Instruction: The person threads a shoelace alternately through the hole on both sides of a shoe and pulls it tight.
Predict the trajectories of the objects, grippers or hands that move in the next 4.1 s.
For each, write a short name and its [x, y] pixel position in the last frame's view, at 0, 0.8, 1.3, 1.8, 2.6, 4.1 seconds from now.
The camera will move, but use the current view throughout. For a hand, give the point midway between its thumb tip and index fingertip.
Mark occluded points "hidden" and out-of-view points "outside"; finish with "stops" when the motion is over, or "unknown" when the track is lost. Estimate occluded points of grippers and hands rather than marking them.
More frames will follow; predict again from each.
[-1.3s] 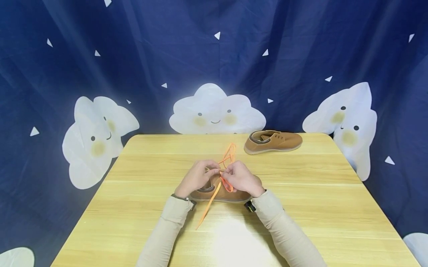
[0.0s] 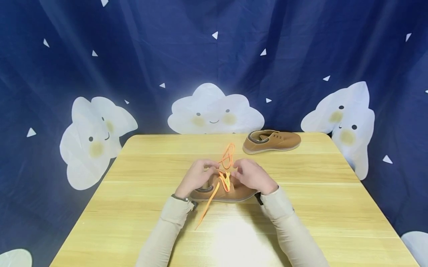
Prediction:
left hand: [216, 168] [216, 160] [210, 146] [198, 127] [209, 156] [203, 157]
right hand: [231, 173] [241, 192] [241, 191] [241, 191] [241, 191] [240, 186]

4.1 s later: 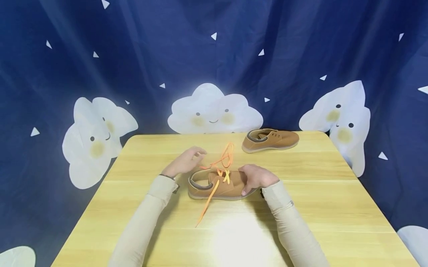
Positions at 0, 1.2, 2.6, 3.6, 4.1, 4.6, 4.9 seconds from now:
brown shoe: [222, 187] [211, 183] [165, 181] stops
orange shoelace: [223, 175] [209, 171] [164, 170] stops
left hand: [203, 156] [183, 183] [141, 183] [218, 156] [238, 148] [244, 145] [247, 146]
right hand: [240, 184] [237, 180] [192, 180] [264, 140] [298, 139] stops

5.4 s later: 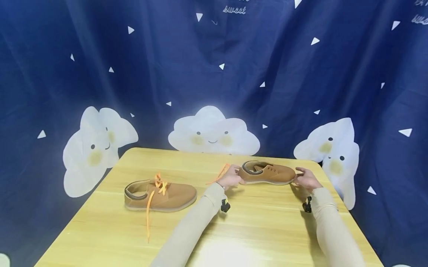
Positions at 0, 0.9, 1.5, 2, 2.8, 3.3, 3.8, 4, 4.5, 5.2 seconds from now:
brown shoe: [267, 174] [252, 207] [230, 216] stops
orange shoelace: [221, 174] [221, 174] [221, 174] [221, 174] [222, 174] [216, 181] [228, 194] [228, 196] [232, 192] [238, 193]
left hand: [243, 177] [228, 208] [202, 215] [198, 212] [198, 213] [198, 213] [204, 189] [220, 183] [220, 190] [217, 194]
right hand: [296, 175] [281, 213] [262, 222] [263, 206] [217, 190] [217, 193] [217, 177] [218, 176] [234, 179] [242, 198]

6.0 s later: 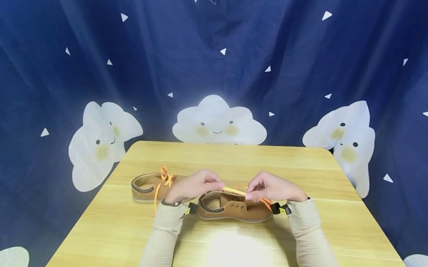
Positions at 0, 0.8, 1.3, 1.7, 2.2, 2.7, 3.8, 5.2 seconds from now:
orange shoelace: [239, 192] [240, 203] [236, 211] [245, 214] [249, 219] [249, 219] [244, 219] [244, 205]
left hand: [221, 191] [226, 197] [231, 203] [233, 195] [236, 202] [239, 206] [242, 209] [246, 185]
right hand: [248, 201] [236, 205] [236, 213] [243, 211] [249, 225] [248, 224] [246, 215] [245, 192]

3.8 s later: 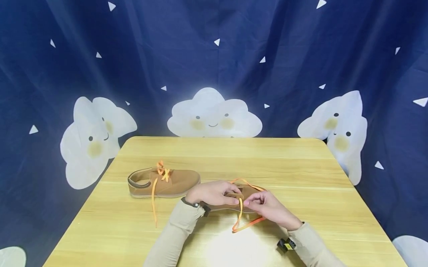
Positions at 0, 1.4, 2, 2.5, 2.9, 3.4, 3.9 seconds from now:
orange shoelace: [241, 210] [242, 196] stops
left hand: [240, 200] [243, 177] [235, 191] [235, 184] [236, 185] [238, 185] [238, 179]
right hand: [243, 206] [243, 183] [243, 182] [241, 193] [238, 192] stops

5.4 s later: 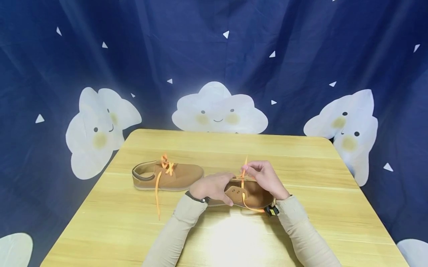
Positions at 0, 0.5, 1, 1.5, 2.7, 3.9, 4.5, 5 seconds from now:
orange shoelace: [243, 185] [244, 182] [247, 179] stops
right hand: [241, 171] [243, 159] [251, 150] [265, 147] [273, 148] [282, 151] [266, 156] [258, 172]

